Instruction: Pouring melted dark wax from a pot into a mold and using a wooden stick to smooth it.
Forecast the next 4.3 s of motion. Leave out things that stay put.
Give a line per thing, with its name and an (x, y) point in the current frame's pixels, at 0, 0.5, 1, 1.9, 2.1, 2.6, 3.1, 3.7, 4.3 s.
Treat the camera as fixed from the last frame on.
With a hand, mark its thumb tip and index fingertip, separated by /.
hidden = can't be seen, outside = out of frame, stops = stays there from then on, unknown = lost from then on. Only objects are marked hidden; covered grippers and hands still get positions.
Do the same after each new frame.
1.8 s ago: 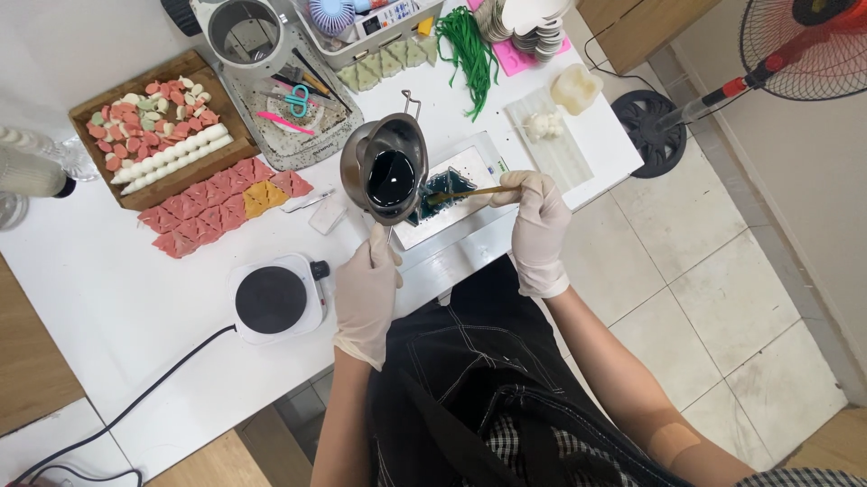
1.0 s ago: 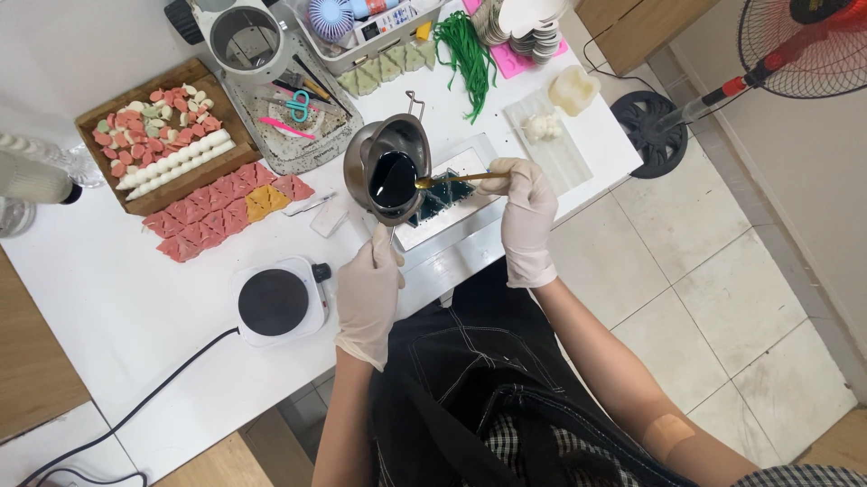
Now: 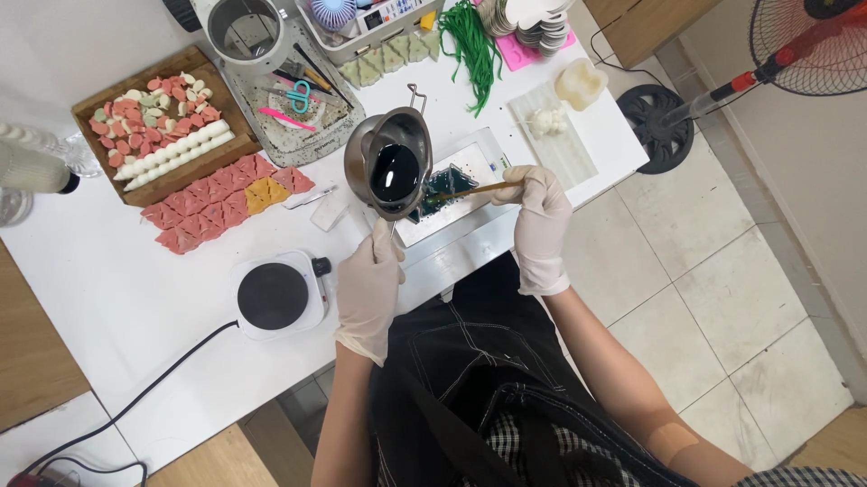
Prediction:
steel melting pot: (389, 162) (387, 159) (393, 158) (402, 157) (400, 158) (368, 177) (365, 177) (370, 185) (400, 198)
long gold spoon: (473, 191) (460, 204) (459, 169) (461, 167) (456, 169) (455, 174) (457, 190) (460, 178) (445, 163)
left hand: (382, 225)/(402, 261) (381, 223)/(400, 259) (384, 221)/(405, 259) (394, 221)/(412, 259) (392, 222)/(410, 259) (367, 237)/(387, 276) (365, 239)/(385, 275) (376, 248)/(398, 273) (425, 264)/(445, 281)
right hand: (533, 174)/(512, 176) (488, 209)/(490, 212) (515, 158)/(493, 157) (507, 154)/(487, 154) (507, 152)/(482, 156) (512, 150)/(486, 157) (512, 171)/(494, 175) (519, 154)/(498, 158) (472, 125)/(456, 143)

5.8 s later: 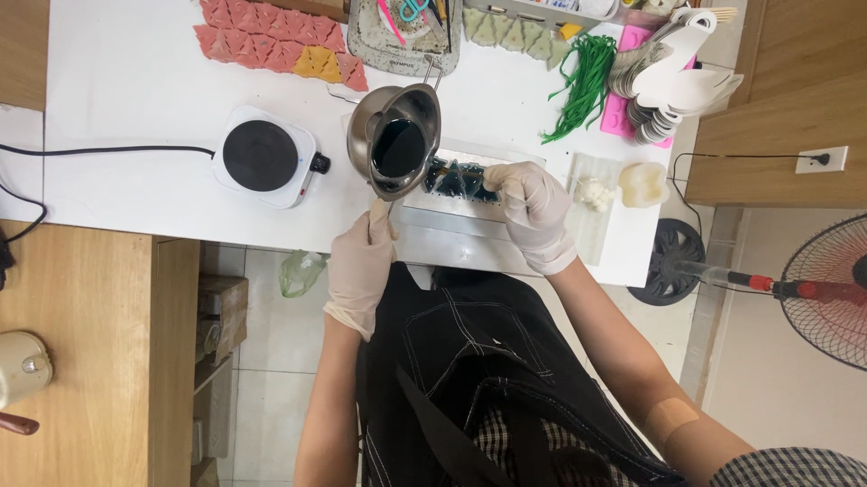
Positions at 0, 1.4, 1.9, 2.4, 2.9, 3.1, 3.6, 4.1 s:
long gold spoon: (463, 172) (472, 156) (458, 165) (453, 133) (455, 137) (470, 144) (471, 163) (473, 152)
right hand: (505, 176)/(498, 183) (536, 140)/(514, 142) (505, 166)/(496, 174) (509, 116)/(487, 119) (520, 112)/(493, 118) (535, 120)/(508, 126) (526, 153)/(507, 160) (535, 143)/(514, 145)

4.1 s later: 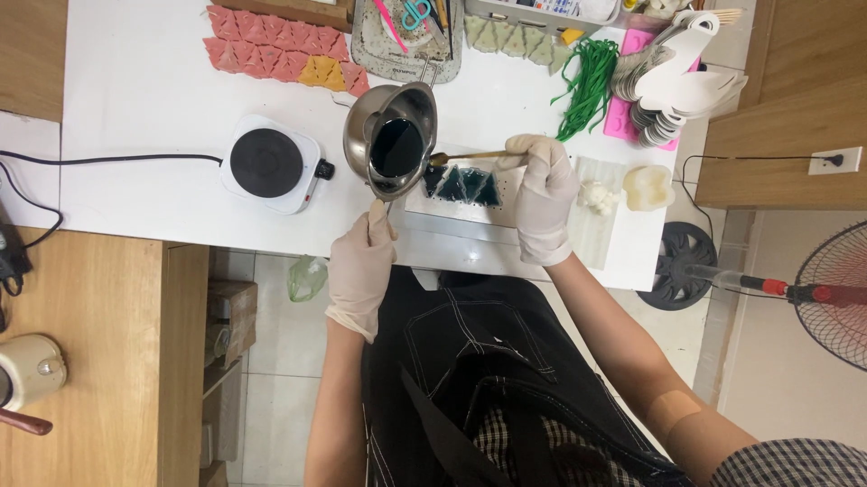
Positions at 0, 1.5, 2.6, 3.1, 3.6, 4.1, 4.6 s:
steel melting pot: (390, 138) (407, 145) (413, 149) (412, 134) (418, 122) (429, 124) (459, 138)
long gold spoon: (475, 156) (488, 179) (463, 144) (491, 142) (495, 145) (506, 129) (520, 136)
left hand: (381, 206)/(392, 234) (395, 212)/(405, 244) (406, 218)/(414, 245) (407, 206)/(415, 230) (412, 187)/(421, 218) (421, 193)/(427, 220) (444, 211)/(445, 228)
right hand: (537, 145)/(516, 148) (547, 171)/(529, 176) (520, 118)/(495, 126) (553, 116)/(527, 123) (548, 133)/(532, 138) (575, 107)/(549, 111) (569, 119)/(544, 122)

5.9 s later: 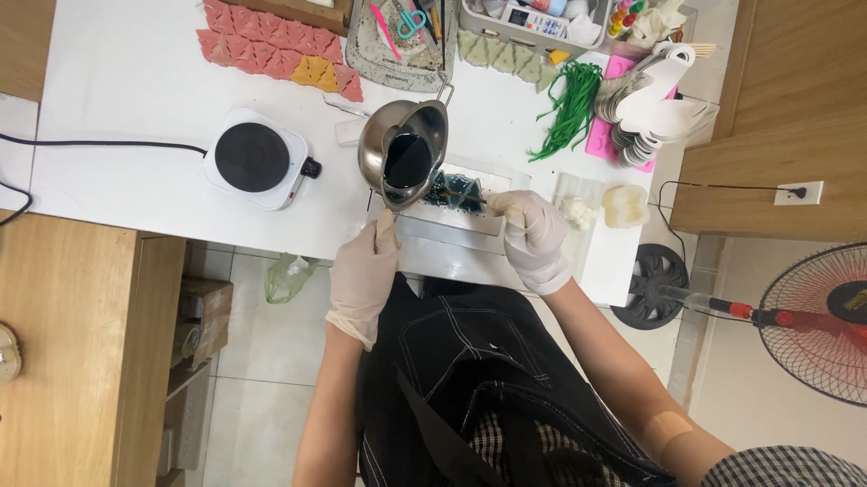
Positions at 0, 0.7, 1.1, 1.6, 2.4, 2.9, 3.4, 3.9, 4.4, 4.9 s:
steel melting pot: (404, 152) (414, 156) (410, 156) (409, 153) (409, 149) (417, 153) (411, 152) (412, 150) (412, 151) (421, 154)
long gold spoon: (470, 200) (472, 155) (466, 164) (486, 182) (483, 167) (455, 153) (481, 172) (494, 188) (489, 180) (474, 156)
left hand: (389, 216)/(394, 239) (396, 225)/(399, 246) (394, 221)/(398, 245) (394, 216)/(397, 240) (393, 216)/(396, 237) (399, 223)/(398, 235) (396, 218)/(393, 234) (396, 217)/(396, 238) (398, 217)/(398, 239) (405, 223)/(403, 236)
right hand: (505, 204)/(501, 205) (514, 142)/(493, 143) (524, 145)/(499, 149) (543, 169)/(524, 170) (547, 159)/(527, 159) (514, 134)/(489, 138) (543, 152)/(519, 156) (550, 187)/(532, 188) (555, 170)/(533, 172) (520, 141)/(496, 145)

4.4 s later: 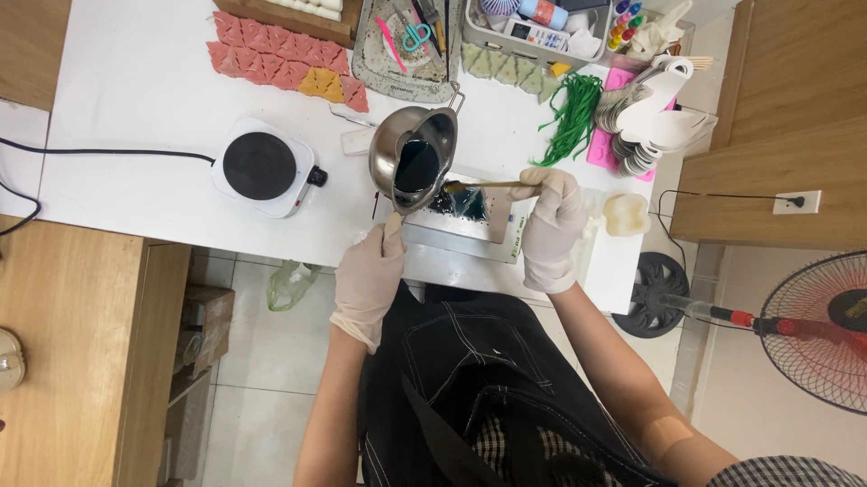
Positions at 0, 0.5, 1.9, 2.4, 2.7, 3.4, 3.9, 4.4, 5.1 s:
steel melting pot: (413, 157) (422, 160) (413, 155) (434, 162) (429, 161) (421, 157) (425, 157) (436, 159) (428, 156)
long gold spoon: (488, 185) (474, 163) (487, 183) (490, 166) (487, 177) (493, 199) (492, 178) (488, 167) (496, 195)
left hand: (398, 221)/(398, 242) (405, 227)/(403, 240) (397, 224)/(396, 237) (412, 236)/(406, 241) (407, 229)/(404, 249) (402, 221)/(403, 249) (405, 223)/(404, 239) (416, 229)/(407, 243) (410, 222)/(402, 238)
right hand: (552, 177)/(531, 179) (518, 149)/(496, 152) (551, 175)/(530, 176) (536, 156)/(513, 156) (544, 165)/(520, 166) (550, 204)/(533, 207) (554, 172)/(533, 170) (536, 158)/(512, 157) (552, 184)/(531, 185)

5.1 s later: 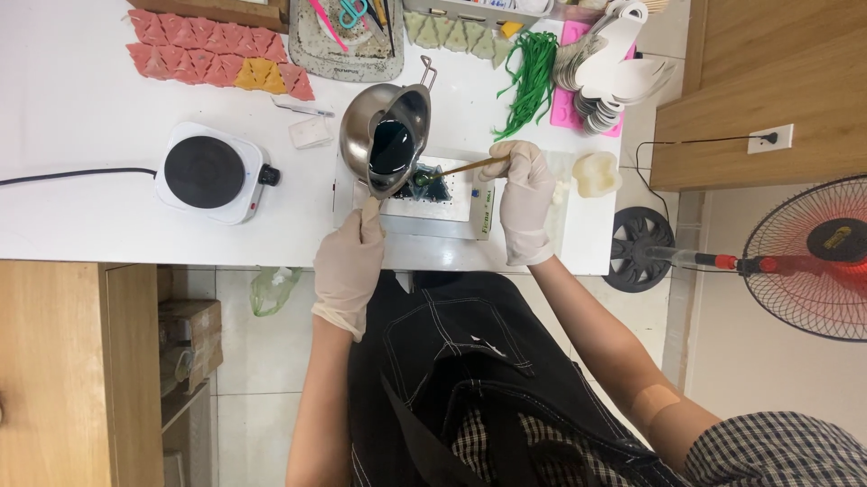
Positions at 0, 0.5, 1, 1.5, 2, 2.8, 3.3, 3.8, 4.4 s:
long gold spoon: (463, 168) (463, 167) (449, 136) (452, 153) (460, 172) (451, 139) (451, 146) (464, 167) (469, 147)
right hand: (518, 149)/(497, 154) (520, 157)/(500, 162) (494, 121)/(473, 124) (516, 133)/(492, 137) (517, 162)/(499, 168) (498, 126)/(478, 127) (511, 128)/(488, 131) (521, 154)/(502, 158) (536, 132)/(512, 134)

